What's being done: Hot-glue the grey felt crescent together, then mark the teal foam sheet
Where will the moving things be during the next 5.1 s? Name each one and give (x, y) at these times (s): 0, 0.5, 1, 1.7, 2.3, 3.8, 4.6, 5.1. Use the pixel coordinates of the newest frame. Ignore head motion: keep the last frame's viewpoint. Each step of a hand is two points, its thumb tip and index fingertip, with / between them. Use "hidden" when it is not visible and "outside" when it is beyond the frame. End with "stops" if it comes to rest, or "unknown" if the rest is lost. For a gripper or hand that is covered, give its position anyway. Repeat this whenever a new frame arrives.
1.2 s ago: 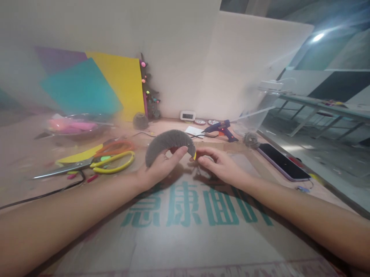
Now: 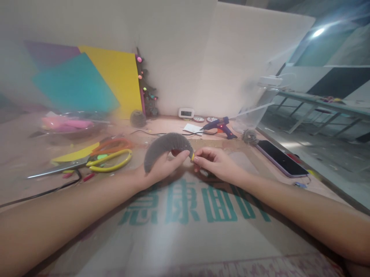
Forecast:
grey felt crescent: (168, 142) (168, 141) (171, 146) (168, 139) (171, 142) (175, 139) (175, 136) (175, 136)
left hand: (188, 151)/(184, 157) (186, 150)/(181, 156) (188, 156)/(183, 162) (187, 152)/(186, 157) (187, 157)/(180, 167) (192, 170)/(199, 148) (189, 164)/(198, 152) (188, 165)/(198, 151)
right hand: (192, 158)/(194, 163) (188, 177)/(190, 179) (199, 154)/(197, 157) (198, 154)/(195, 139) (196, 157)/(195, 161) (193, 157)/(197, 164) stops

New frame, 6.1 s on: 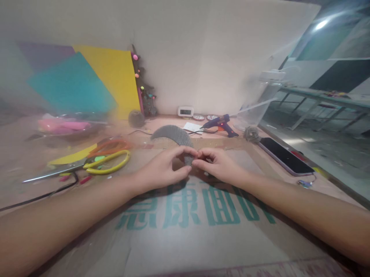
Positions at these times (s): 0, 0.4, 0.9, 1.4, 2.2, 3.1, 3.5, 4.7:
grey felt crescent: (176, 135) (176, 134) (174, 136) (185, 140) (183, 148) (178, 151) (178, 152) (185, 140)
left hand: (188, 167)/(198, 156) (185, 165)/(198, 156) (189, 155)/(201, 152) (186, 153)/(188, 157) (185, 150)/(183, 146) (188, 152)/(183, 152) (188, 154)/(183, 154) (178, 151)/(189, 156)
right hand: (192, 163)/(199, 169) (192, 163)/(196, 168) (192, 160)/(190, 163) (194, 155)/(200, 159) (201, 148)/(206, 156) (198, 153)/(198, 151) (197, 154)/(198, 155) (196, 165)/(199, 153)

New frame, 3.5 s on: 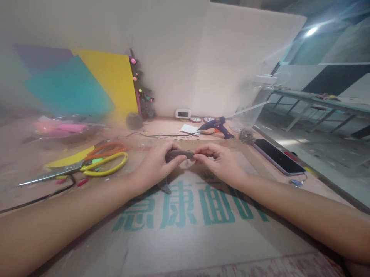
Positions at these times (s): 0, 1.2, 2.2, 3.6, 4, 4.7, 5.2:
grey felt crescent: (175, 154) (182, 142) (184, 138) (171, 129) (171, 130) (165, 132) (160, 129)
blue hot glue gun: (216, 124) (216, 124) (216, 124) hidden (223, 119) (207, 146) (205, 150)
left hand: (185, 156)/(181, 156) (175, 152)/(186, 158) (188, 161)/(189, 156) (176, 142)/(175, 146) (177, 142)/(175, 148) (173, 138)/(171, 144) (173, 139)/(169, 143)
right hand: (194, 155)/(195, 156) (193, 166)/(195, 154) (192, 155)/(192, 158) unknown

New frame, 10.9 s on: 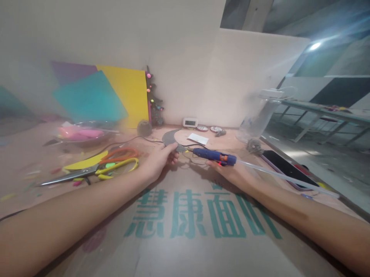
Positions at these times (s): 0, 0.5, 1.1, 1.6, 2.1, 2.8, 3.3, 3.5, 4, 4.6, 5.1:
grey felt crescent: (169, 138) (170, 139) (171, 139) (171, 139) (167, 137) (169, 140) (167, 138) (170, 139) (173, 143) (174, 145) (177, 147)
blue hot glue gun: (214, 156) (223, 136) (225, 136) (225, 134) (229, 134) stops
left hand: (179, 144)/(177, 153) (182, 145)/(176, 153) (182, 146)/(176, 154) (181, 146)/(175, 154) (183, 150)/(179, 156) (185, 151)/(181, 160) (186, 150)/(181, 157) (189, 155)/(185, 158) (187, 159)/(187, 161) (187, 161)/(187, 161) (189, 165)/(189, 167)
right hand: (206, 159)/(206, 154) (220, 139)/(220, 137) (229, 141)/(228, 137) (232, 138)/(236, 136) (225, 138)/(225, 144) (199, 181)/(198, 183) (204, 163)/(205, 160) (201, 165)/(198, 150) (200, 168)/(195, 172) (203, 161)/(201, 165) (201, 164)/(197, 167)

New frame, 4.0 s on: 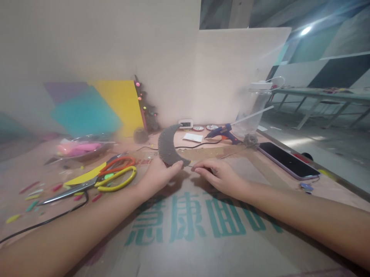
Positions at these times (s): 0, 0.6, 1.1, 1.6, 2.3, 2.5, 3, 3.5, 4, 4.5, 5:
grey felt crescent: (166, 147) (169, 149) (172, 151) (171, 148) (173, 150) (173, 150) (173, 148) (170, 146) (172, 146) (171, 145) (176, 149)
left hand: (182, 162)/(183, 163) (182, 163)/(184, 164) (185, 167)/(186, 169) (184, 159)/(182, 165) (185, 160)/(184, 167) (186, 161)/(184, 167) (187, 164)/(184, 167) (185, 157)/(180, 166) (188, 162)/(182, 168) (187, 161)/(183, 163) (189, 165)/(186, 164)
right hand: (196, 169)/(192, 174) (198, 162)/(198, 166) (197, 165)/(194, 168) (207, 157)/(206, 157) (200, 163)/(201, 164) (200, 163)/(200, 163) (199, 164)/(199, 165) (200, 161)/(198, 158) (199, 164)/(199, 164) (199, 163)/(196, 158) (199, 164)/(199, 168)

